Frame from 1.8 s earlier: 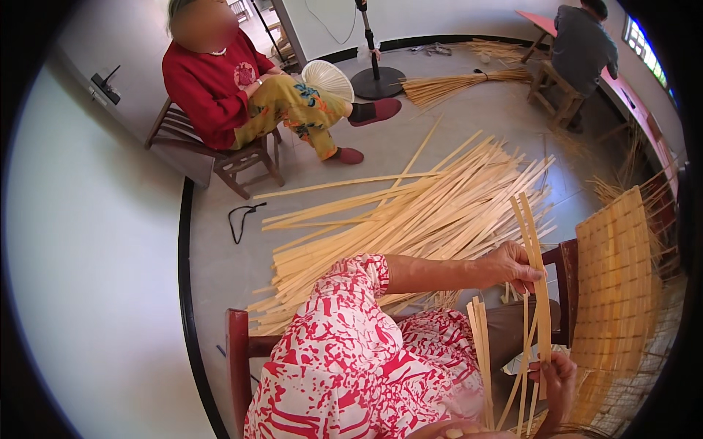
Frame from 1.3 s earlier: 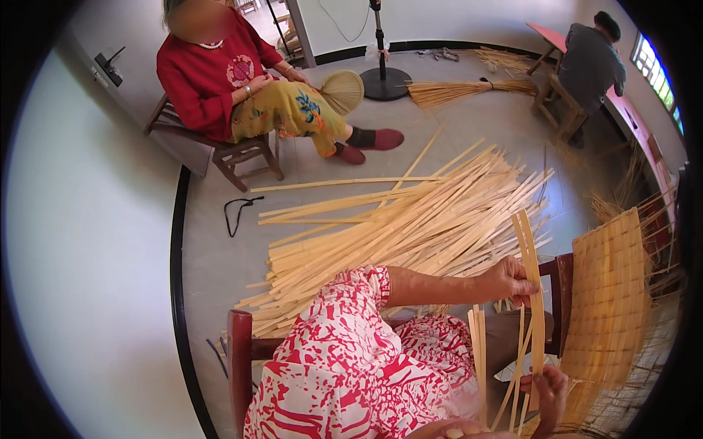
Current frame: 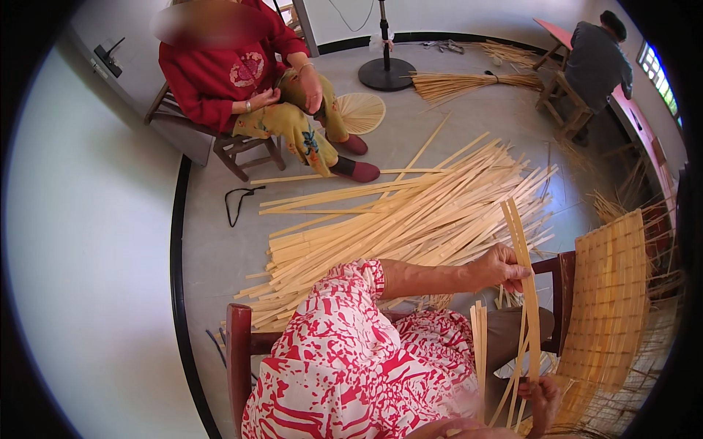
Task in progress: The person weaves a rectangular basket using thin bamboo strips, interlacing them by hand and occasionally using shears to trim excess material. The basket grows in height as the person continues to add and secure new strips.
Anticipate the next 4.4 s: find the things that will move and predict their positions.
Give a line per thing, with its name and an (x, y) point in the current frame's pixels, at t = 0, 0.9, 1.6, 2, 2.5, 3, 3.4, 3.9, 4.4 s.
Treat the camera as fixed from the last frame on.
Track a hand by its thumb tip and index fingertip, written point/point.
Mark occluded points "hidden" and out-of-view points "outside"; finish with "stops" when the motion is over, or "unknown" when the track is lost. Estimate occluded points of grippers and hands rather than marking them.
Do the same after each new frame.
small bunch of flat bamboo strips: (529, 291) (530, 286) (549, 289) (568, 283) (573, 282) hidden hidden hidden hidden
left hand: (529, 270)/(530, 278) (528, 261)/(530, 268) (548, 273)/(552, 280) (572, 279)/(575, 285) (576, 281)/(579, 286) (471, 431)/(513, 426) outside (461, 411)/outside (453, 419)/outside
right hand: (535, 380)/(530, 383) (539, 378)/(535, 382) (547, 389)/(542, 387) (552, 389)/(549, 384) (556, 395)/(553, 392) (594, 404)/(597, 399) (579, 429)/(585, 423) (589, 438)/(594, 431) (598, 415)/(601, 411)

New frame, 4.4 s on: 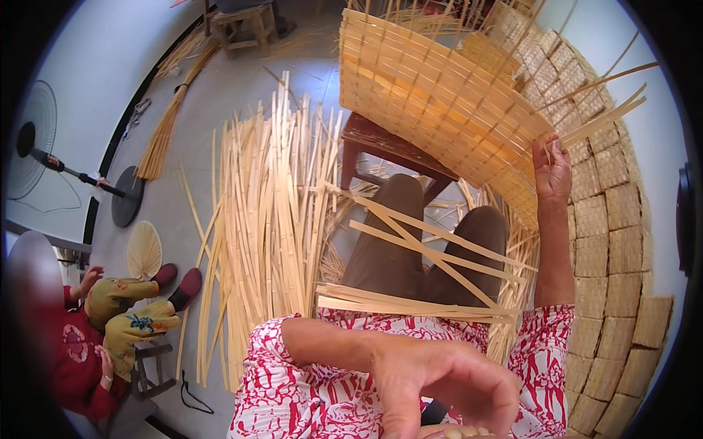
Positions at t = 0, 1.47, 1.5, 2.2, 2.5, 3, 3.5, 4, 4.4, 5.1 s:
small bunch of flat bamboo strips: (606, 119) (589, 111) (590, 114) (589, 112) (579, 108) (587, 109) (585, 108) (583, 103) hidden outside
woven bamboo panel with upright ribs: (439, 108) (445, 97) (448, 99) (449, 101) (440, 102) (447, 102) (452, 101) (449, 109) (449, 96) (417, 89)
left hand: outside/(487, 433) outside outside (517, 21)/outside (532, 12)/(528, 11) (545, 62)/(554, 37) (561, 109)/(591, 109) (563, 102)/(575, 108) (555, 90)/(564, 100) (526, 108)/(545, 112)
right hand: (556, 142)/(553, 138) (551, 139)/(549, 136) (553, 141)/(550, 138) (549, 142)/(546, 137) (542, 133)/(539, 129) (543, 137)/(538, 131) (543, 133)/(537, 127) (538, 133)/(532, 127) (630, 180)/(626, 166) (573, 99)/(565, 94)

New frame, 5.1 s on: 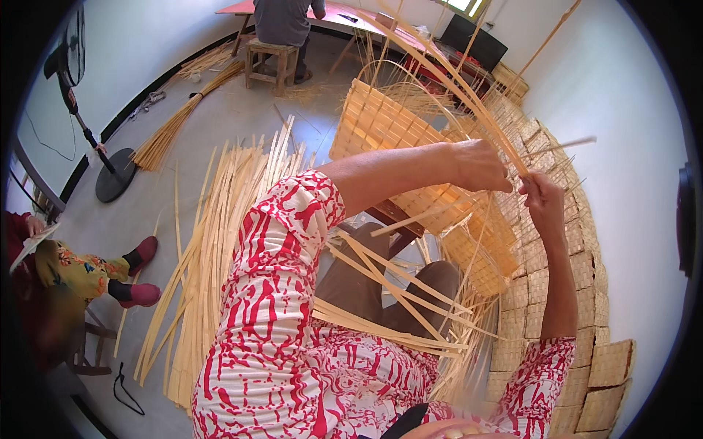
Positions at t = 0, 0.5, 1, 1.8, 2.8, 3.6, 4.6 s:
small bunch of flat bamboo strips: (464, 93) (456, 115) (457, 105) (445, 121) (450, 130) (444, 133) (437, 122)
woven bamboo panel with upright ribs: (409, 159) (416, 159) (416, 159) (415, 158) (425, 162) stops
left hand: (489, 185)/(503, 190) (535, 122)/(537, 75) (369, 41)/(366, 30) (364, 66)/(361, 68) (451, 122)/(453, 117) (444, 124)/(442, 120) (418, 104)/(420, 95)
right hand: (529, 180)/(523, 176) (523, 179)/(515, 177) (529, 170)/(523, 170) (520, 182)/(514, 186) (524, 181)/(517, 175) (514, 180)/(508, 175) (455, 120)/(450, 111)

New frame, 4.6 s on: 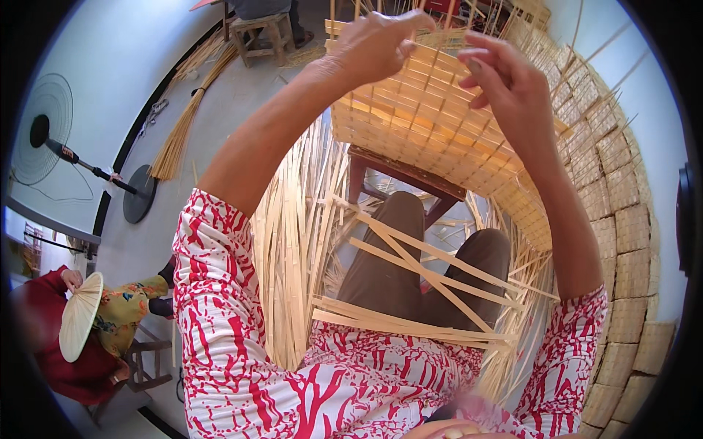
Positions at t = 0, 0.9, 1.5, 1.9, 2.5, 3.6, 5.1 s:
left hand: (419, 44)/(420, 31) (431, 57)/(432, 59) (429, 62)/(432, 48) (502, 95)/(502, 89) (514, 92)/(509, 93) (509, 88)/(502, 83) (431, 72)/(437, 52)
right hand: (473, 59)/(464, 46) (433, 4)/(436, 13) (447, 3)/outside (580, 101)/(571, 93) (547, 77)/(545, 86) (572, 134)/(566, 124) (561, 125)/(551, 117)

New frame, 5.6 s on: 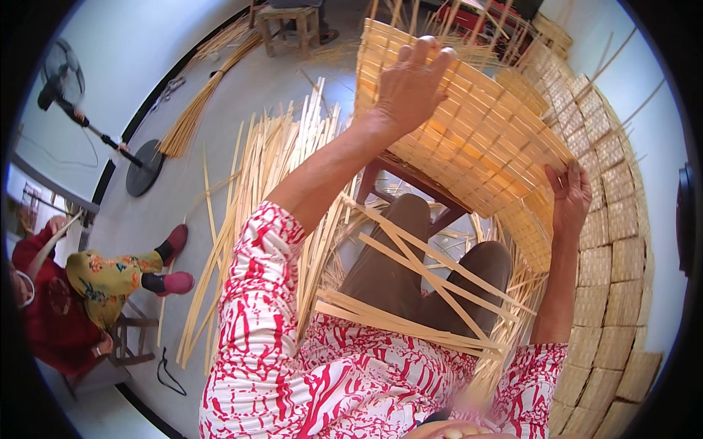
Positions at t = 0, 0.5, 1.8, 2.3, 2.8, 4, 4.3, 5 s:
single flat bamboo strip: (432, 279) (432, 279) (432, 279) (432, 279) (432, 279) (432, 279) (432, 279) (427, 294)
woven bamboo panel with upright ribs: (461, 130) (462, 127) (466, 136) (469, 140) (475, 139) hidden hidden hidden
left hand: (446, 94)/(454, 55) (447, 92)/(450, 49) (518, 51)/(502, 26) (559, 79)/(547, 64) (578, 115)/(565, 113) unknown
right hand: (575, 166)/(568, 163) (576, 166)/(568, 164) (571, 169)/(563, 163) (566, 164)/(559, 158) (563, 166)/(556, 158) (508, 291)/(508, 286) (514, 303)/(515, 301) (492, 327)/(498, 324)

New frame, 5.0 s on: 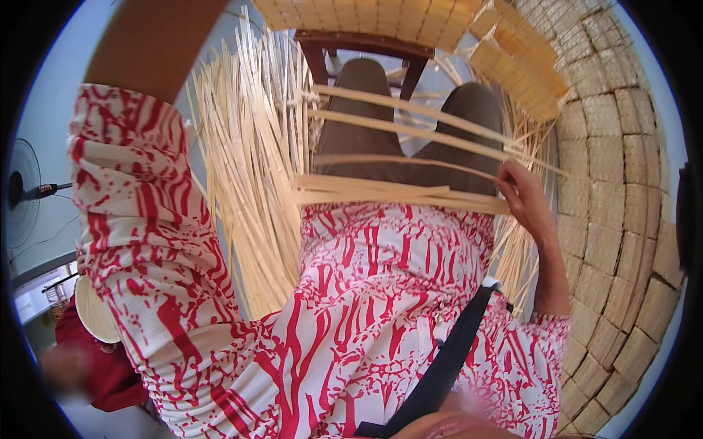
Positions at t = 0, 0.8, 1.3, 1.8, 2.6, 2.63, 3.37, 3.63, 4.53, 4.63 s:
single flat bamboo strip: (409, 160) hidden outside outside outside outside outside stops
right hand: (499, 185)/(505, 182) outside outside outside outside outside outside outside outside outside

